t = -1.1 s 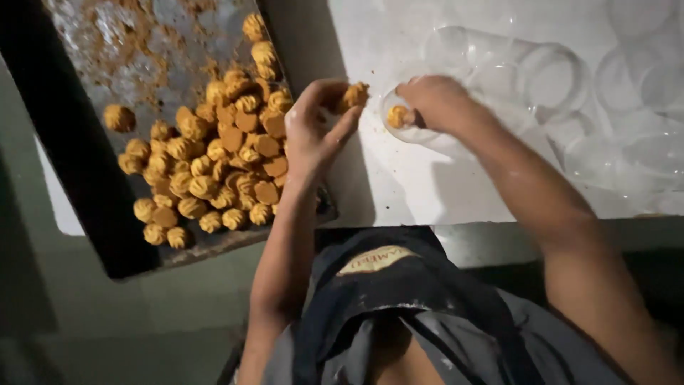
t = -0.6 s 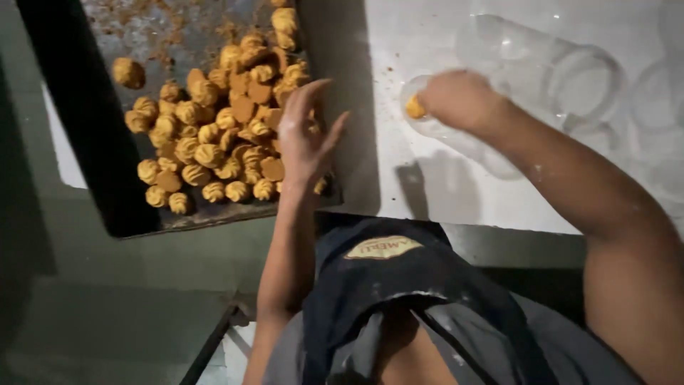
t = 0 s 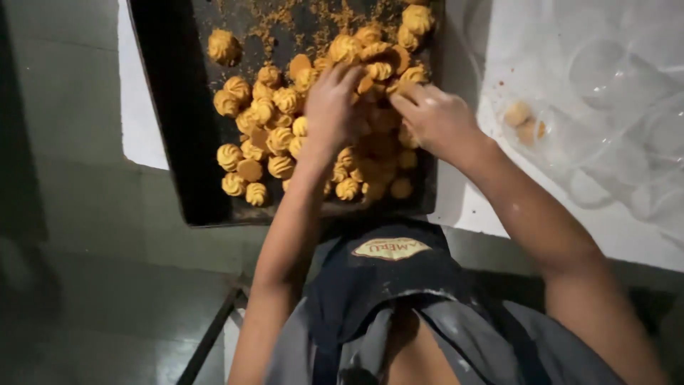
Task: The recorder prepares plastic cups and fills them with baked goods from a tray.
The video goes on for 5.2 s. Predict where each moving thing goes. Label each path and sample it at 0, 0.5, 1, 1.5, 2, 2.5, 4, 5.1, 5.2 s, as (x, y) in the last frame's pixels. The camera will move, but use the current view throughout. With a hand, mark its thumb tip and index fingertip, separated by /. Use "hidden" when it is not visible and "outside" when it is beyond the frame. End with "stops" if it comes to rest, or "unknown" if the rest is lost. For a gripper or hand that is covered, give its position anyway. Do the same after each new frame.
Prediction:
golden swirl cookie: (410, 81) (531, 115) (552, 116) hidden hidden hidden hidden hidden hidden
golden swirl cookie: hidden (391, 35) (527, 97) (544, 131) (536, 123) (543, 123) hidden hidden hidden
golden swirl cookie: hidden hidden hidden hidden hidden (444, 106) (509, 95) (545, 127) (545, 133)
left hand: (358, 94)/(359, 68) (384, 55)/(382, 35) (514, 105)/(522, 92) (546, 132)/(570, 118) (468, 119)/(484, 107) (440, 114)/(450, 100) (489, 97)/(500, 82) (367, 107)/(365, 90) (358, 102)/(352, 81)
right hand: (410, 122)/(402, 106) (522, 125)/(528, 110) (573, 125)/(566, 115) (569, 136)/(553, 114) (538, 129)/(542, 126) (557, 136)/(551, 121) (554, 138)/(546, 131) (541, 132)/(549, 124) (532, 132)/(538, 121)

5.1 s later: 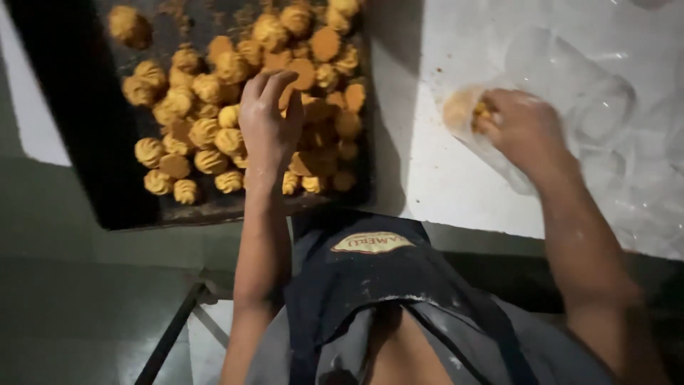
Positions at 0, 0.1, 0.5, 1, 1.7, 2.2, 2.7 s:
golden swirl cookie: (482, 113) (478, 120) (468, 117) hidden hidden hidden hidden
golden swirl cookie: hidden hidden (346, 89) (447, 118) (510, 95) hidden hidden
golden swirl cookie: hidden hidden hidden (331, 61) (515, 121) (480, 114) (470, 119)
left hand: (300, 92)/(295, 74) (292, 87)/(283, 63) (297, 74)/(297, 45) (344, 69)/(342, 36) (507, 130)/(518, 101) (378, 102)/(373, 70) (284, 106)/(262, 84)
right hand: (479, 118)/(486, 110) (467, 119)/(474, 108) (345, 122)/(345, 113) (421, 147)/(436, 108) (521, 110)/(519, 91) (478, 125)/(477, 114) (318, 132)/(316, 109)

